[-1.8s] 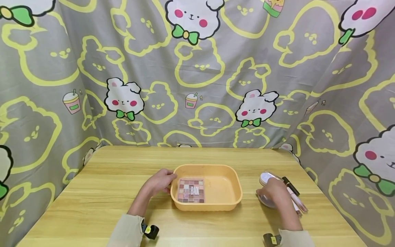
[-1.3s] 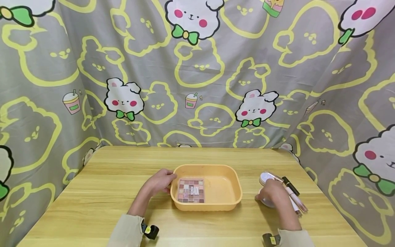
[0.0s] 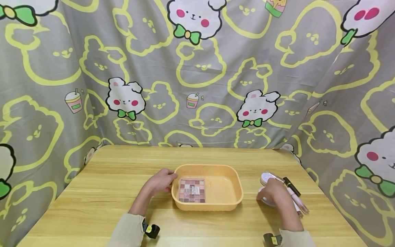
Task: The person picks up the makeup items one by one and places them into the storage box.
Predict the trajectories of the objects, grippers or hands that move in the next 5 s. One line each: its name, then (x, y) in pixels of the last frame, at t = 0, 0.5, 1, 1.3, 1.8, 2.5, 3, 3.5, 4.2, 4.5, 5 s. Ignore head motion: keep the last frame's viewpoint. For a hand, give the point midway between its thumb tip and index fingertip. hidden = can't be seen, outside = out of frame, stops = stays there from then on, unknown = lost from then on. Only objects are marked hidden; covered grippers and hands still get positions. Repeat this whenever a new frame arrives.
pale blue round compact: (270, 198) (265, 189) (260, 180) (257, 177) (247, 172) (236, 173) (228, 176) (221, 182) (217, 189) stops
right hand: (266, 195) (263, 189) (258, 181) (255, 177) (245, 174) (235, 175) (226, 178) (218, 185) (213, 193) (212, 195) (212, 196)

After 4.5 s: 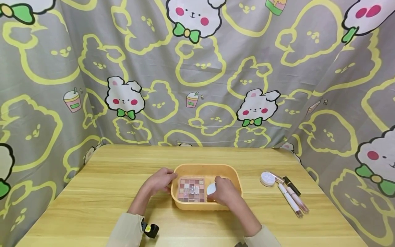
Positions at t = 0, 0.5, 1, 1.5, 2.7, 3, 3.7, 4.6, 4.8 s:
right hand: (212, 195) (211, 195) (212, 194) (213, 195) (213, 196) (213, 196) (218, 179) (237, 165) (242, 163)

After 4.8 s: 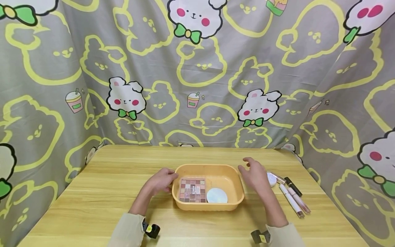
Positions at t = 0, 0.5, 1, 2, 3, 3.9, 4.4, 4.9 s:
right hand: (243, 163) (257, 161) (265, 164) (266, 175) (263, 181) (267, 182) stops

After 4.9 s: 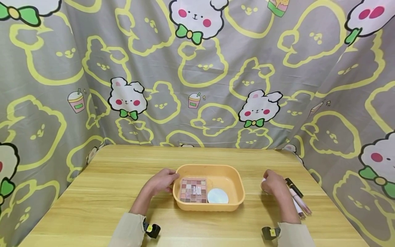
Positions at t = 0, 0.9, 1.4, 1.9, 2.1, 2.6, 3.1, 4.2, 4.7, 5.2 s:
small pinkish-white round jar: (269, 181) (266, 176) (263, 171) (256, 167) (253, 167) (245, 167) (239, 168) (225, 174) (220, 176) (216, 177)
right hand: (268, 183) (265, 176) (260, 170) (253, 167) (249, 166) (242, 166) (237, 167) (223, 175) (220, 177) (215, 179)

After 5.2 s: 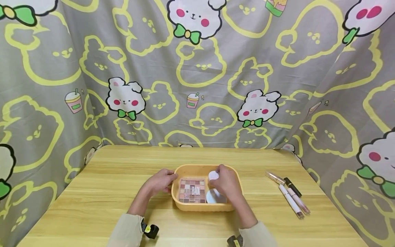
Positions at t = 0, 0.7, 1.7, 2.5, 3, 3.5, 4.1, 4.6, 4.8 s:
right hand: (213, 179) (211, 181) (210, 183) (210, 183) (209, 183) (210, 183) (214, 174) (221, 170) (224, 170)

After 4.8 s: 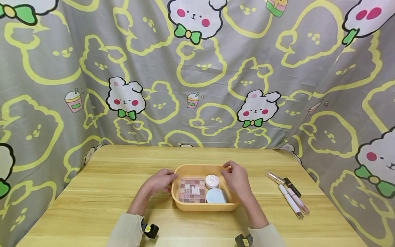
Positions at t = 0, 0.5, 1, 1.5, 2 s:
right hand: (224, 170) (235, 169) (250, 171) (272, 172) (284, 181)

